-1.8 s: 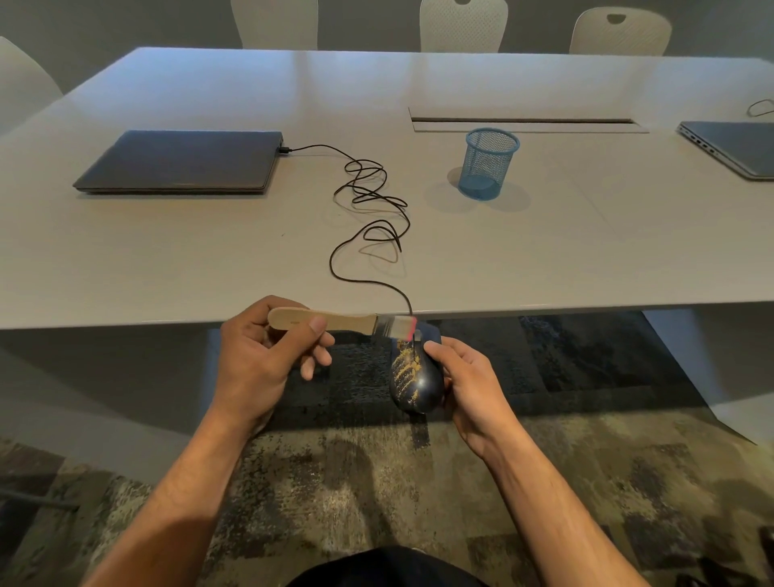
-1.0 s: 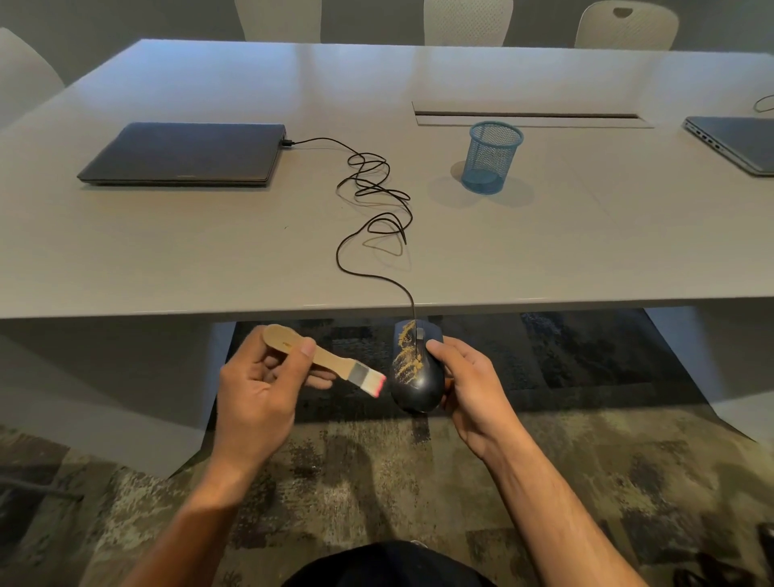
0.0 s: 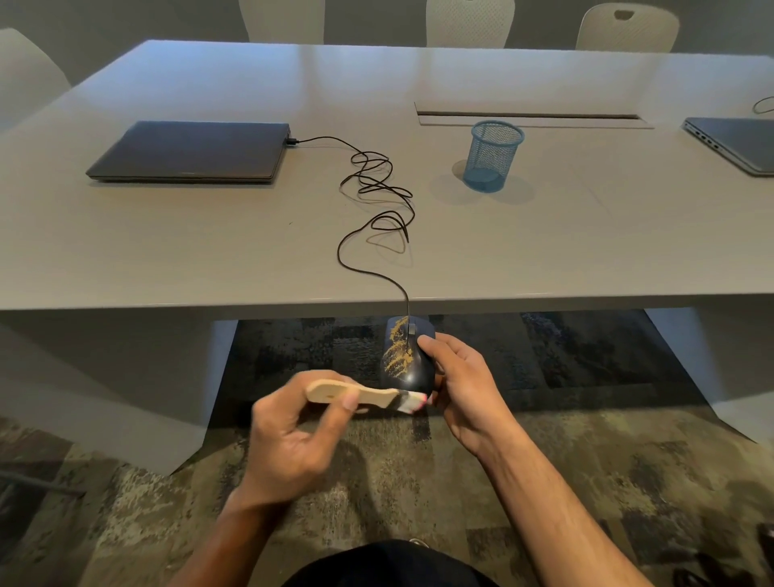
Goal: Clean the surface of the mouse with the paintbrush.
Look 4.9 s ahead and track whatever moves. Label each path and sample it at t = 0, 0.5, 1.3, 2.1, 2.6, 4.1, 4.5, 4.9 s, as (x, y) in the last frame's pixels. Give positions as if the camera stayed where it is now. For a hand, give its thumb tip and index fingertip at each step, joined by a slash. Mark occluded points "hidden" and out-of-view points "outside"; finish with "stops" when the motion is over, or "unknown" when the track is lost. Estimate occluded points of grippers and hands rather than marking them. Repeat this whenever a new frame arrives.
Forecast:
black wired computer mouse: (409, 359) (407, 359) (410, 365) (413, 370) (415, 374) (419, 374) (417, 380) (415, 381)
wooden paintbrush with pink tip: (366, 396) (363, 380) (320, 348) (337, 362) (329, 356) (330, 327) (337, 331) (334, 323)
left hand: (354, 394)/(357, 381) (345, 375)/(350, 366) (309, 341)/(308, 340) (314, 348)/(316, 353) (305, 332)/(308, 340) (312, 310)/(312, 312) (315, 313)/(316, 316) (313, 303)/(316, 305)
right hand: (418, 340)/(405, 340) (409, 347)/(404, 340) (417, 350)/(409, 337) (423, 351)/(409, 341) (426, 354)/(410, 344) stops

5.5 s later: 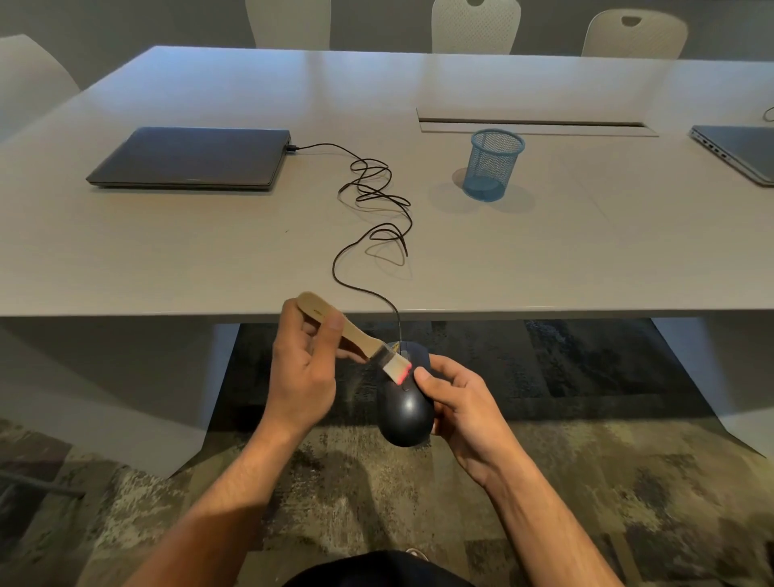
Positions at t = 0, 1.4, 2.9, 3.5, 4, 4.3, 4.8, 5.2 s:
black wired computer mouse: (405, 396) (402, 385) (401, 378) (396, 391) (396, 393) (398, 391) (400, 393) (405, 390)
wooden paintbrush with pink tip: (354, 336) (328, 308) (329, 345) (333, 320) (341, 300) (356, 303) (342, 297) (357, 305)
left hand: (329, 311)/(328, 309) (310, 291)/(307, 293) (308, 323)/(311, 321) (316, 298)/(313, 300) (326, 280)/(321, 281) (339, 284)/(334, 284) (334, 280)/(327, 279) (342, 290)/(339, 288)
right hand: (417, 374)/(406, 355) (412, 365)/(403, 347) (412, 358)/(398, 345) (403, 369)/(394, 352) (405, 373)/(396, 353) (405, 372)/(397, 352) (408, 373)/(399, 354) (415, 369)/(406, 350)

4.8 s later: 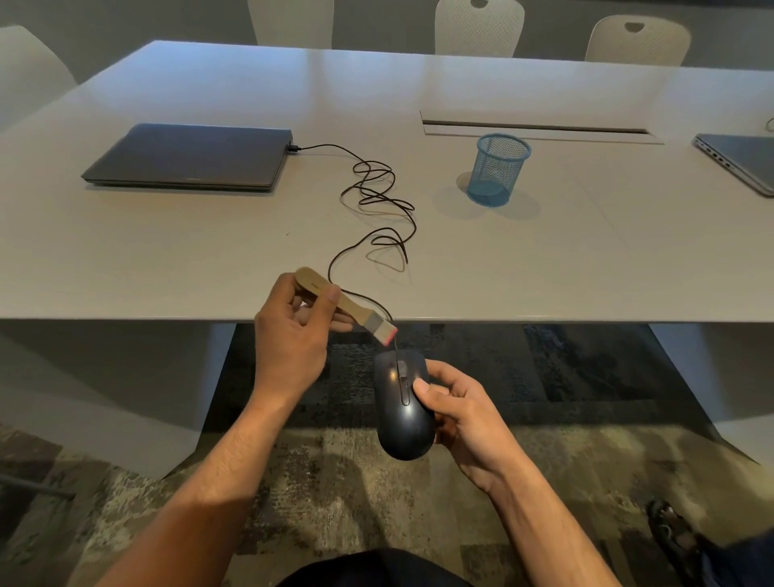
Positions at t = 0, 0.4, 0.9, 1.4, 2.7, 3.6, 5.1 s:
black wired computer mouse: (404, 404) (409, 402) (410, 394) (420, 384) (416, 389) (415, 393) (415, 403)
wooden paintbrush with pink tip: (347, 306) (362, 315) (358, 331) (366, 370) (373, 372) (348, 354) (321, 312)
left hand: (338, 288)/(332, 288) (347, 300)/(344, 298) (339, 308)/(335, 307) (346, 343)/(349, 336) (358, 355)/(351, 353) (341, 345)/(333, 346) (295, 295)/(293, 298)
right hand: (412, 385)/(403, 363) (419, 380)/(410, 359) (423, 375)/(412, 354) (432, 365)/(417, 350) (425, 368)/(412, 357) (426, 368)/(415, 367) (429, 377)/(412, 370)

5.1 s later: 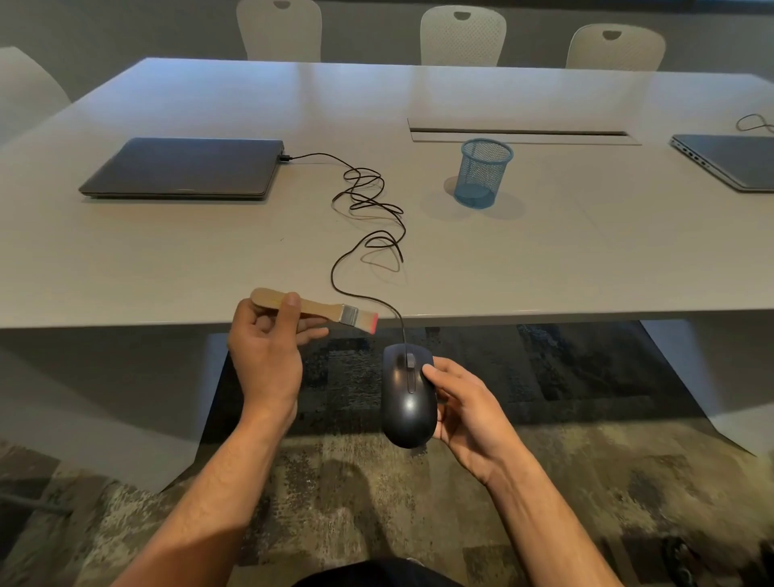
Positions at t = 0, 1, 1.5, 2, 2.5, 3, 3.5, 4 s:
black wired computer mouse: (408, 396) (393, 390) (390, 395) (390, 396) (385, 392) (379, 387) (375, 391) (380, 396)
wooden paintbrush with pink tip: (314, 310) (395, 392) (395, 396) (401, 394) (416, 366) (451, 350) (456, 334) (427, 315)
left hand: (289, 295)/(287, 297) (375, 361)/(390, 361) (373, 367)/(394, 370) (356, 353)/(386, 364) (382, 379)/(384, 360) (377, 373)/(382, 356) (372, 379)/(378, 359) (379, 382)/(383, 359)
right hand: (420, 370)/(404, 364) (403, 361)/(386, 364) (400, 366)/(387, 378) (401, 367)/(385, 382) (424, 353)/(412, 356) (468, 326)/(461, 325) (472, 310)/(464, 311) (444, 296)/(443, 293)

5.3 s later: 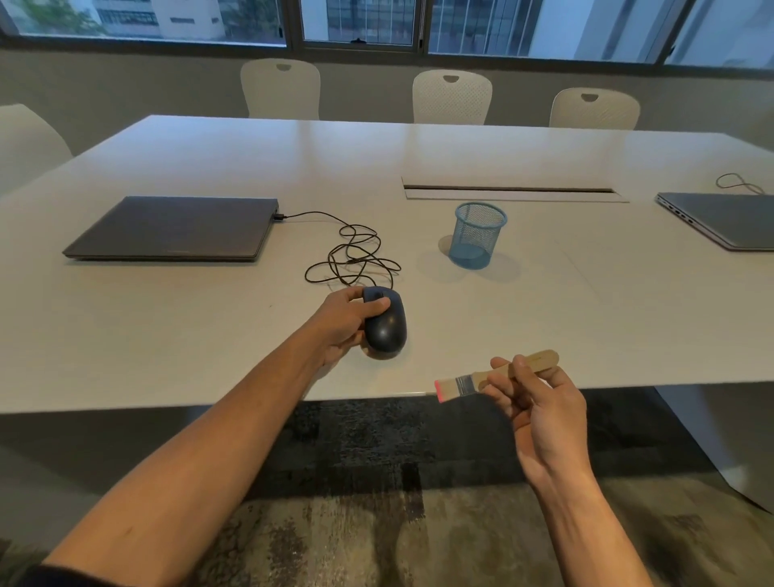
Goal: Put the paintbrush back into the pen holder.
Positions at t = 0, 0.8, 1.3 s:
wooden paintbrush with pink tip: (497, 376) (511, 307) (528, 261)
right hand: (519, 358)/(510, 354) (531, 286)/(525, 287) (545, 245)/(541, 247)

